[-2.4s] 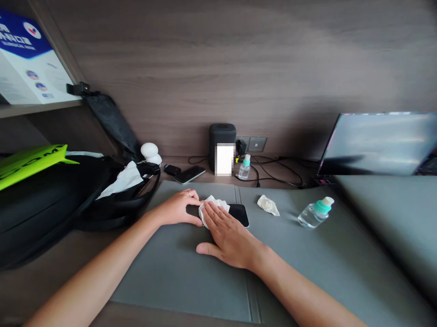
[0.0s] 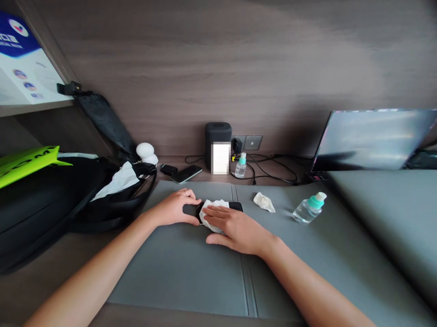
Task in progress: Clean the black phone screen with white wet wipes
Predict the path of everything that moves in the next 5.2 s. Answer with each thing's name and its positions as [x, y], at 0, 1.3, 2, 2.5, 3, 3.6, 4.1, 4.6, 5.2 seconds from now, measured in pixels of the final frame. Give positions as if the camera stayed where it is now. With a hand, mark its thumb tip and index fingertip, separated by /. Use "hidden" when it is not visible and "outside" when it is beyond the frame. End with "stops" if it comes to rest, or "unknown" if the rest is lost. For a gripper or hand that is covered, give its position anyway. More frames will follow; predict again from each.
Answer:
white wet wipe: [214, 213] [215, 212] [219, 209] [219, 218] [222, 217] [216, 220] [222, 215] [225, 211] [219, 218]
right hand: [206, 246]/[199, 223] [209, 238]/[204, 218] [214, 225]/[210, 224] [218, 211]/[218, 217] [220, 212]/[222, 218] [218, 213]/[220, 220] [221, 209]/[222, 216] stops

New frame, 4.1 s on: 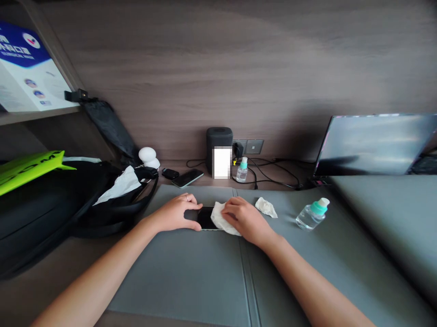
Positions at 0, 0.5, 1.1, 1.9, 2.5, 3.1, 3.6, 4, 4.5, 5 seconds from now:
white wet wipe: [223, 219] [226, 215] [220, 222] [222, 220] [229, 210] [227, 210] [226, 214] [225, 210] [226, 214] [230, 210]
right hand: [222, 214]/[223, 220] [226, 212]/[226, 218] [222, 213]/[223, 220] [224, 213]/[224, 218] [225, 211]/[231, 220] [223, 214]/[227, 220] [223, 214]/[226, 219] [220, 218]/[226, 220] [218, 222]/[226, 218] [222, 216]/[230, 217]

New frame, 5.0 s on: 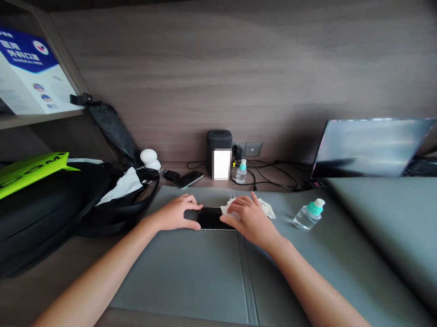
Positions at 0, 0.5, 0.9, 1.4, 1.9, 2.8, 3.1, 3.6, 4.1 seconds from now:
white wet wipe: [229, 210] [229, 210] [232, 216] [231, 209] [231, 212] [214, 210] [211, 208] [204, 210] [206, 211]
right hand: [221, 216]/[229, 217] [222, 216]/[229, 217] [228, 210]/[231, 217] [231, 211]/[230, 215] [228, 210]/[230, 217] [214, 217]/[212, 220] [206, 227]/[202, 219] [199, 240]/[198, 220] [202, 244]/[199, 222]

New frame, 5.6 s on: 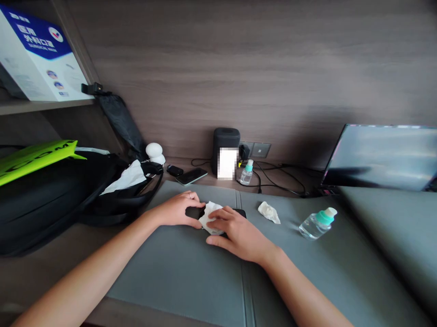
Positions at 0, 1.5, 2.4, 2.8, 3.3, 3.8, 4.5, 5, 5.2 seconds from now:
white wet wipe: [211, 217] [217, 221] [227, 214] [224, 216] [225, 213] [218, 218] [219, 215] [216, 215] [225, 211]
right hand: [210, 239]/[208, 228] [222, 223]/[216, 230] [228, 219]/[222, 223] [227, 221]/[221, 225] [225, 220]/[219, 224] [223, 221]/[216, 223] [223, 219]/[217, 223] [219, 219]/[213, 223] [226, 217]/[221, 220]

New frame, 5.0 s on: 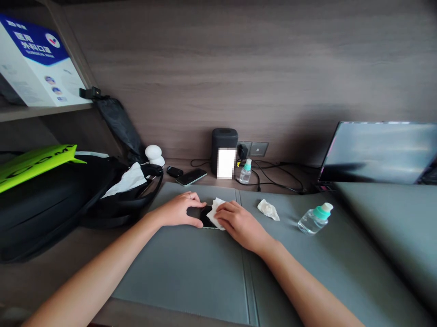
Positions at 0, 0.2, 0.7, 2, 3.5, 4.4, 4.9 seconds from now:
white wet wipe: [217, 213] [226, 209] [227, 209] [224, 212] [215, 212] [217, 210] [221, 209]
right hand: [220, 217]/[214, 221] [226, 214]/[221, 218] [229, 213]/[223, 216] [228, 216]/[223, 217] [219, 216]/[215, 217] [217, 216]/[213, 217] [213, 224]/[214, 218]

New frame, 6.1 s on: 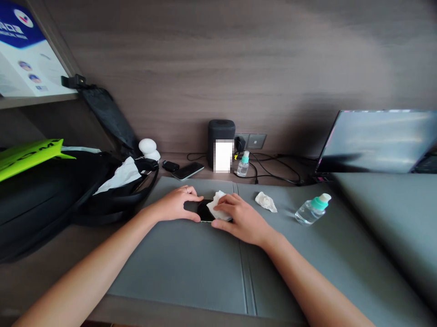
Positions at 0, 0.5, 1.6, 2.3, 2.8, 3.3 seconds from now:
white wet wipe: [218, 205] [210, 211] [211, 207] [215, 206] [208, 208] [209, 208]

